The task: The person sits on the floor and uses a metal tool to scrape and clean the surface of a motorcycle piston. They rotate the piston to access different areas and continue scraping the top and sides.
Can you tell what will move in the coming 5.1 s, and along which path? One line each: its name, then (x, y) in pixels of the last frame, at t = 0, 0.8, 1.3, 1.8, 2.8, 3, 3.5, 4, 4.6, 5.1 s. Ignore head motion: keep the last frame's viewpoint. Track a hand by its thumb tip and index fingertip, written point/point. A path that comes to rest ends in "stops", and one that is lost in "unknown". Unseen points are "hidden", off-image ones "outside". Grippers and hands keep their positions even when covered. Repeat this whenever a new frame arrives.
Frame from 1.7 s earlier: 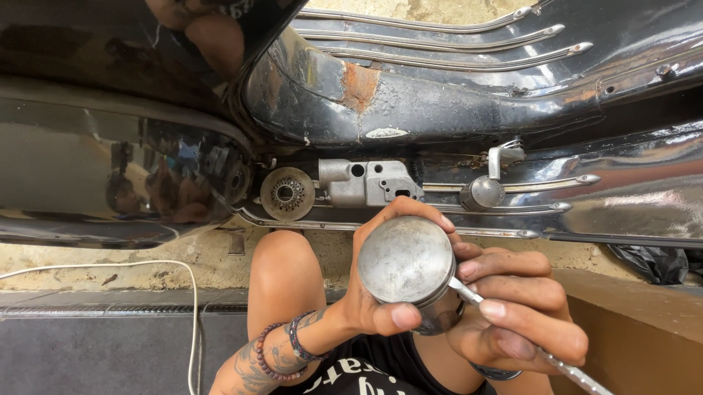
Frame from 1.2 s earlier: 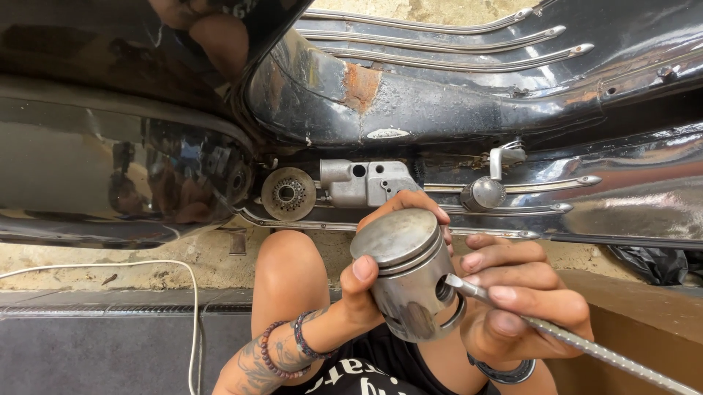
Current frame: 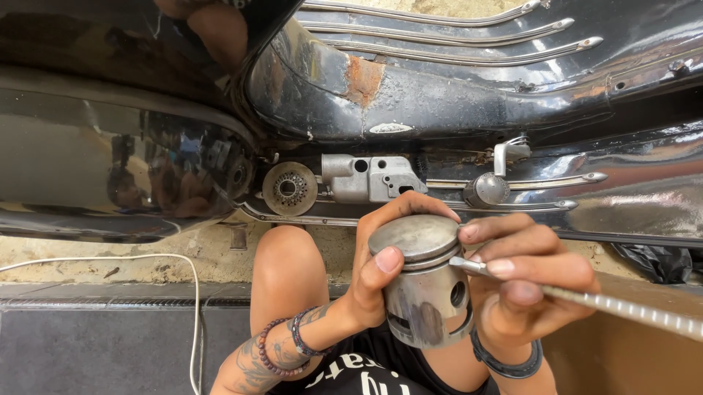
silver metal piston: (423, 280) (417, 294) (418, 296) (418, 286) (422, 289) (427, 296) (426, 301) (420, 282) (419, 278) (426, 292)
long metal scraping tool: (582, 298) (587, 296) (571, 313) (505, 325) (526, 334) (573, 334) (605, 322) (599, 338) (583, 346) (621, 351)
left hand: (398, 252)/(451, 223) (384, 254)/(459, 236) (396, 257)/(460, 242) (393, 233)/(459, 239) (402, 233)/(467, 243) (410, 244)/(471, 247) (408, 267)/(467, 245) (424, 301)/(447, 226) (428, 312)/(438, 225) (412, 294)/(452, 234)
right hand: (523, 291)/(507, 266) (542, 295)/(537, 270) (525, 320)/(511, 301) (458, 281)/(474, 304) (486, 307)/(487, 307) (507, 294)/(516, 290) (544, 308)/(531, 296) (523, 318)/(513, 313) (510, 336)/(483, 329) (519, 321)/(511, 312)

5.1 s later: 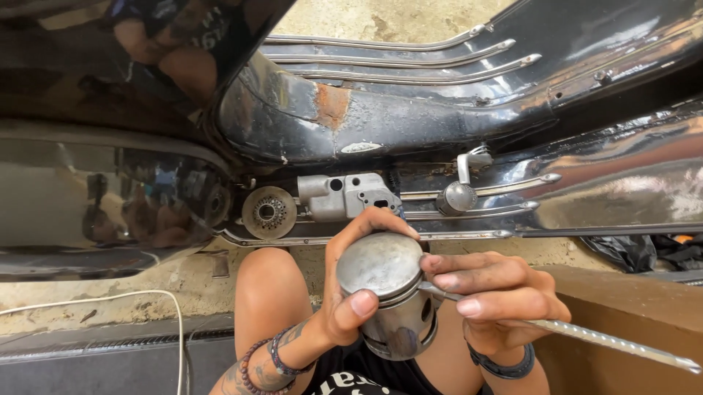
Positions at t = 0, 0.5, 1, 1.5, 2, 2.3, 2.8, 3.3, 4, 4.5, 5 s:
silver metal piston: (388, 293) (382, 244) (392, 270) (389, 272) (348, 245) (341, 258) (349, 271) (344, 270) (349, 259) (359, 254) (370, 264)
long metal scraping tool: (560, 327) (563, 282) (557, 293) (568, 287) (544, 289) (539, 317) (539, 310) (532, 326) (547, 327) (531, 334) (505, 341)
left hand: (370, 293)/(410, 239) (361, 243)/(406, 192) (378, 273)/(425, 221) (393, 307)/(419, 230) (340, 262)/(357, 197) (356, 294)/(331, 212) (375, 312)/(339, 226) (370, 310)/(334, 223) (365, 297)/(335, 212) (380, 290)/(352, 207) (405, 299)/(360, 221)
right hand: (475, 312)/(469, 305) (505, 264)/(494, 247) (502, 297)/(491, 268) (530, 285)/(507, 264) (466, 294)/(447, 289) (450, 289)/(436, 290) (455, 276)/(441, 277) (449, 302)/(436, 288) (468, 296)/(459, 286) (462, 311)/(448, 296) (452, 306)/(442, 293)

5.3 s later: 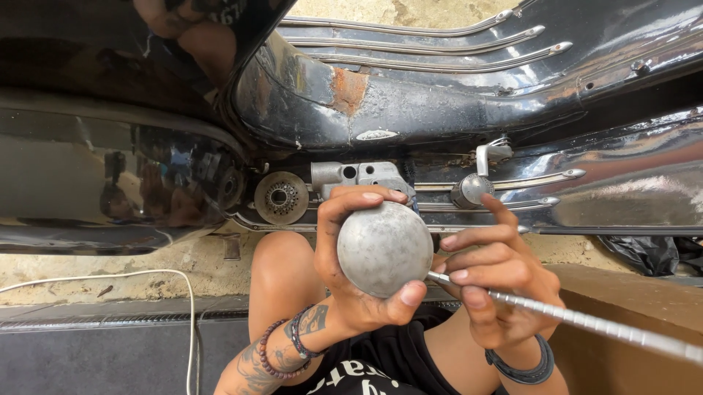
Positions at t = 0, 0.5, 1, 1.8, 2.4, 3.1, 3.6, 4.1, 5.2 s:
silver metal piston: (384, 249) (394, 221) (407, 237) (419, 254) (412, 259) (417, 273) (416, 278) (411, 251) (408, 251)
long metal scraping tool: (566, 315) (574, 294) (597, 297) (574, 324) (566, 318) (574, 326) (585, 311) (577, 321) (565, 345)
left hand: (420, 286)/(375, 205) (374, 198)/(398, 161) (393, 201)/(432, 179) (402, 238)/(459, 194) (417, 254)/(446, 209) (410, 259)/(459, 227) (393, 265)/(441, 229) (381, 285)/(435, 212) (391, 274)/(430, 211)
right hand: (477, 283)/(462, 284) (511, 276)/(498, 263) (547, 271)/(546, 248) (516, 292)/(506, 275) (494, 289)/(484, 272) (510, 301)/(497, 284) (514, 274)/(502, 259) (532, 300)/(511, 273) (505, 322)/(477, 309)

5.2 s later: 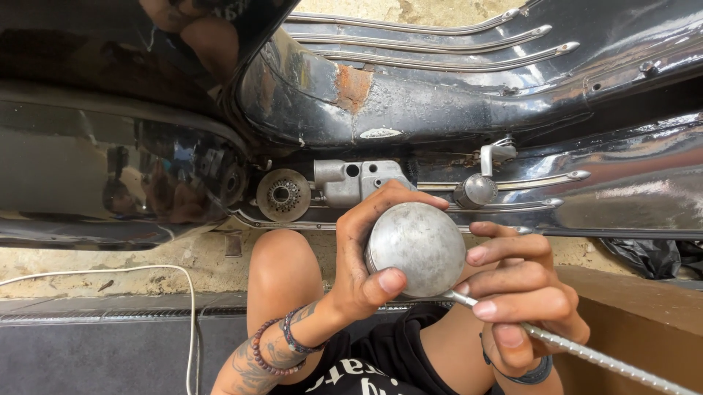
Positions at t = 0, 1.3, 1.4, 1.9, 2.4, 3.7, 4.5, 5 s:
silver metal piston: (415, 250) (422, 256) (423, 263) (424, 267) (426, 264) (424, 274) (414, 273) (417, 277)
long metal scraping tool: (573, 348) (588, 330) (590, 326) (591, 319) (589, 324) (571, 347) (586, 337) (571, 320)
left hand: (400, 274)/(437, 210) (397, 267)/(449, 224) (397, 271)/(456, 232) (393, 252)/(461, 222) (400, 280)/(453, 223) (398, 258)/(441, 210) (382, 224)/(442, 208) (372, 220)/(446, 212)
right hand: (512, 323)/(483, 310) (533, 305)/(508, 294) (535, 303)/(512, 294) (540, 298)/(515, 289) (542, 304)/(519, 295) (530, 329)/(503, 325) (552, 322)/(530, 307) (526, 295)/(509, 274)

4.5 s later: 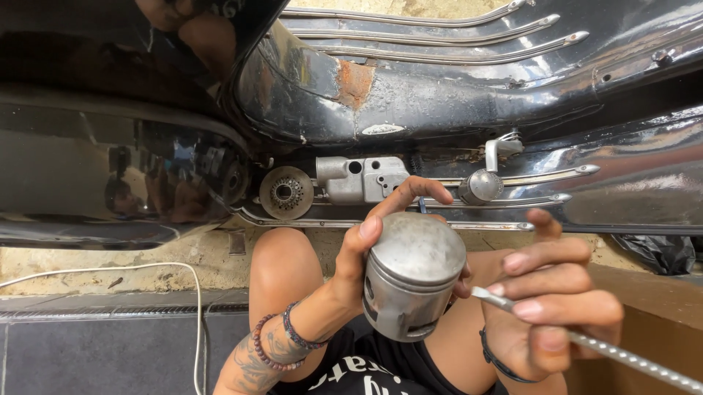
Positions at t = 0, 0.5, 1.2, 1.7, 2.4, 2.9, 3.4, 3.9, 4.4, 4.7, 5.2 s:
silver metal piston: (413, 275) (416, 279) (423, 272) (418, 280) (427, 296) (407, 273) (408, 263) (399, 266) (401, 261) (404, 267) (401, 269)
long metal scraping tool: (591, 342) (576, 324) (540, 337) (546, 332) (567, 333) (557, 329) (559, 325) (500, 346) (484, 339) (544, 324) (554, 316)
left hand: (380, 226)/(442, 208) (368, 222)/(447, 212) (404, 253)/(455, 216) (386, 239)/(456, 225) (405, 258)/(466, 242) (389, 267)/(438, 200) (370, 227)/(441, 206) (407, 275)/(436, 208) (403, 256)/(438, 196) (391, 246)/(446, 199) (396, 243)/(455, 200)
right hand: (556, 326)/(533, 310) (529, 298)/(512, 276) (510, 320)/(493, 295) (508, 304)/(488, 283) (541, 332)/(539, 293) (515, 318)/(508, 290) (509, 304)/(501, 283) (468, 322)/(464, 310) (459, 298)/(457, 284) (506, 299)/(485, 268) (488, 283)/(467, 258)

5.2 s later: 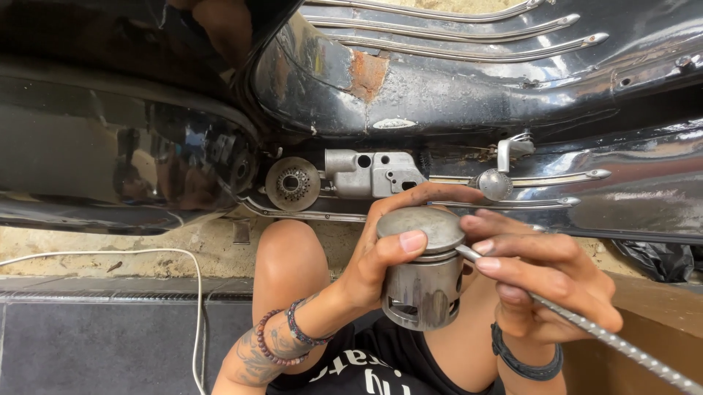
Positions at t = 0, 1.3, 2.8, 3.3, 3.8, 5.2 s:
silver metal piston: (422, 267) (467, 340) (464, 332) (447, 328) (445, 310) (365, 288)
long metal scraping tool: (578, 320) (554, 387) (518, 322) (507, 303) (510, 273) (417, 305)
left hand: (422, 240)/(477, 199) (505, 312)/(541, 324) (488, 294)/(518, 316) (485, 290)/(513, 289) (467, 270)/(508, 289) (392, 311)/(401, 243)
right hand: (510, 284)/(487, 258) (556, 352)/(569, 330) unknown

